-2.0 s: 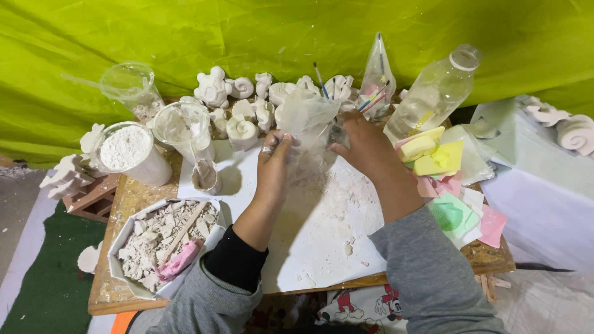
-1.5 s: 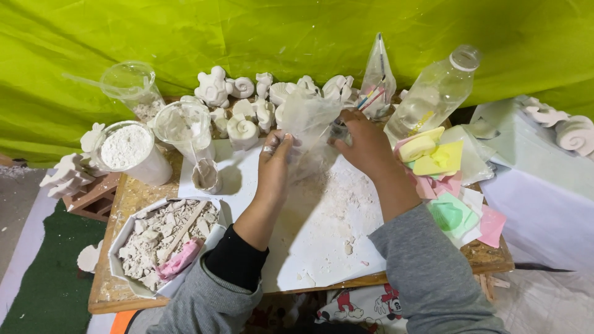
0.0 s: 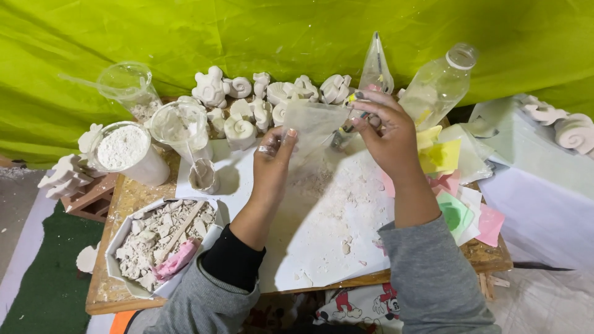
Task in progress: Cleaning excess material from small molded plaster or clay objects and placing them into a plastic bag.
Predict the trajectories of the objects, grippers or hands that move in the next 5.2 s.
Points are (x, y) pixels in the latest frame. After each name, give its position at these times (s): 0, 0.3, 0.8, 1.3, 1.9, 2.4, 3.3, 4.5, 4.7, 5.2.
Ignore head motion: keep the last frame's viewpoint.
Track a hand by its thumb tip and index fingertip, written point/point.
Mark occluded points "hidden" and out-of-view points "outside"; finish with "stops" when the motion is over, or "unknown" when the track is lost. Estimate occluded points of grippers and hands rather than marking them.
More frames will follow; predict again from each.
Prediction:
clear plastic bag with craft kit: (311, 139) (313, 143) (312, 149) (305, 149) (299, 143) (306, 148) (303, 149) (301, 158) (305, 156) (306, 157)
small yellow paint tube: (352, 99) (341, 108) (322, 126) (304, 125) hidden hidden hidden hidden hidden hidden
left hand: (292, 133)/(295, 132) (295, 133)/(298, 132) (305, 135)/(300, 128) (298, 132)/(293, 130) (270, 128)/(269, 133) (286, 130)/(288, 131) (273, 129)/(273, 119) (277, 129)/(279, 130) (287, 129)/(290, 143) (282, 134)/(283, 139)
right hand: (356, 117)/(353, 104) (347, 130)/(347, 115) (328, 145)/(324, 128) (315, 151)/(308, 138) (313, 148)/(323, 123) (330, 135)/(335, 134) (329, 139)/(323, 119) (322, 147)/(319, 142) (323, 142)/(319, 139) (316, 167)/(313, 145)

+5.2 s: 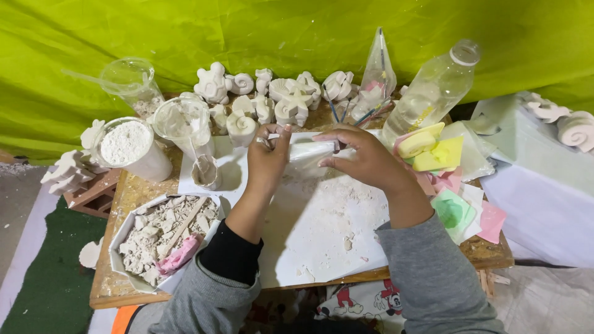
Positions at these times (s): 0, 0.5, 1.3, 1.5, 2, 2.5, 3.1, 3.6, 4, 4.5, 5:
clear plastic bag with craft kit: (309, 153) (318, 157) (305, 141) (307, 141) (319, 145) (372, 135) (355, 106) (356, 94) stops
small clear cup of brushes: hidden hidden (341, 137) (335, 137) (327, 133) stops
left hand: (285, 129)/(285, 135) (328, 166)/(323, 147) (304, 135)/(301, 133) (311, 143)/(308, 138) (314, 145)/(312, 140) (316, 141)/(317, 137) (291, 128)/(303, 132) (293, 130)/(305, 132) (298, 131)/(306, 133) (302, 138)/(304, 134) (297, 142)/(292, 134)
right hand: (319, 162)/(316, 141) (325, 145)/(325, 147) (347, 137)/(351, 126) (343, 136)/(341, 133) (342, 125)/(341, 113) (395, 106)/(396, 119) (370, 101)/(368, 114) (368, 119)/(398, 79) (381, 118)/(395, 78) (391, 105)/(402, 95) (325, 134)/(333, 122)

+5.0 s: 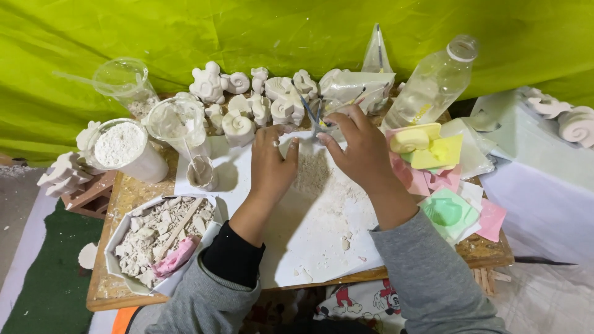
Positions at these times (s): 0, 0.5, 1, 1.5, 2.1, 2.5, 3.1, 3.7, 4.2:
clear plastic bag: hidden hidden hidden (468, 133) (466, 124) (507, 103) (362, 128) (290, 140) (283, 146)
left hand: (292, 141)/(287, 132) (296, 141)/(289, 132) (300, 144)/(294, 133) (304, 147)/(298, 136) (305, 146)/(301, 134) (303, 145)/(299, 133) (295, 131)/(315, 132) (266, 125)/(269, 131) (250, 129)/(251, 134)
right hand: (320, 132)/(327, 120) (337, 126)/(332, 121) (341, 120)/(347, 119) (468, 136)/(481, 133) (465, 123)/(472, 123) (520, 104)/(527, 114) (385, 144)/(399, 143) (324, 147)/(327, 131) (339, 126)/(341, 121)

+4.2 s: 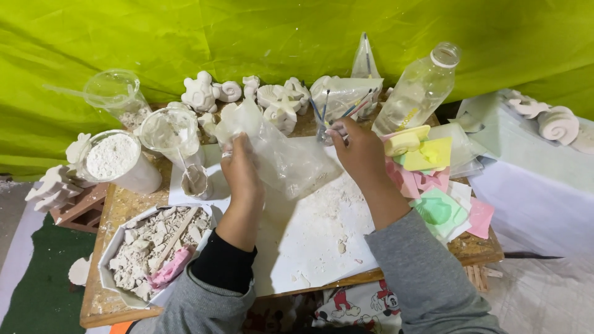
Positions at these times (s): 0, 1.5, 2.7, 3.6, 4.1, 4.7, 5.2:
clear plastic bag: (278, 153) (262, 162) (264, 160) (261, 159) (274, 152) (306, 177) (312, 186)
spiral plaster shell: hidden hidden hidden (271, 115) (306, 134) (363, 119) (342, 129)
left hand: (245, 138)/(246, 142) (240, 142)/(220, 148) (241, 137)/(230, 138) (236, 136)/(226, 140) (241, 137)/(242, 135) (306, 150)/(285, 127) (319, 155)/(314, 141)
right hand: (332, 133)/(334, 127) (291, 154)/(284, 130) (268, 94)/(275, 73) (265, 131)/(267, 112) (322, 141)/(301, 106) (374, 124)/(364, 96) (343, 134)/(351, 106)

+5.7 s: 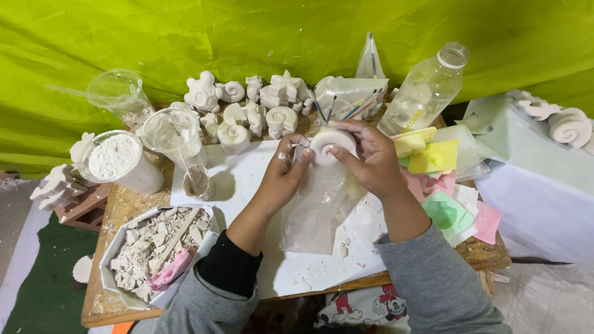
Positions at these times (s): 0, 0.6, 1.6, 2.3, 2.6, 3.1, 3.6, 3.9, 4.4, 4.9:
clear plastic bag: (314, 202) (311, 214) (313, 209) (303, 222) (304, 218) (308, 196) (328, 180) (334, 178) (316, 151) (311, 157)
spiral plaster shell: (332, 148) (322, 153) (327, 149) (315, 180) (312, 185) (310, 164) (322, 154) (328, 191) hidden hidden
left hand: (307, 150)/(307, 144) (297, 145)/(296, 155) (294, 139)/(297, 150) (307, 148)/(301, 157) (302, 147)/(300, 156) (281, 123)/(284, 128) (315, 154)/(312, 147) (327, 162)/(325, 159) (309, 144)/(311, 149) (289, 137)/(305, 150)
right hand: (330, 149)/(336, 122) (323, 150)/(326, 131) (329, 143)/(332, 125) (313, 174)/(312, 153) (309, 172)/(306, 163) (312, 161)/(316, 136) (339, 136)/(343, 138) (353, 133)/(361, 134) (385, 116)/(383, 112) (358, 116)/(366, 113)

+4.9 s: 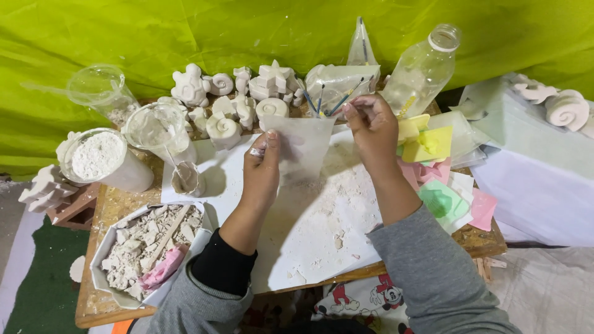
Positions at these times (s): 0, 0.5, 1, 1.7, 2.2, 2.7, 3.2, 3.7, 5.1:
clear plastic bag: (300, 148) (306, 150) (308, 154) (310, 161) (316, 163) (310, 156) (300, 156) (294, 150) (294, 152)
red paintbrush: (345, 109) (354, 115) (366, 129) (376, 114) (381, 143) (336, 144) (304, 154) (292, 156) (291, 158)
left hand: (276, 130)/(294, 142) (285, 139)/(291, 141) (294, 142)/(296, 142) (303, 148)/(305, 145) (303, 152)/(306, 149) (293, 146)/(298, 143) (283, 139)/(291, 143) (269, 133)/(281, 141) (267, 133)/(282, 142)
right hand: (348, 104)/(356, 101) (366, 119)/(358, 110) (346, 135)/(327, 131) (338, 130)/(320, 141) (370, 144)/(360, 137) (354, 134)/(355, 123) (319, 141)/(324, 145) (335, 120)/(325, 111) (322, 144)/(319, 134)

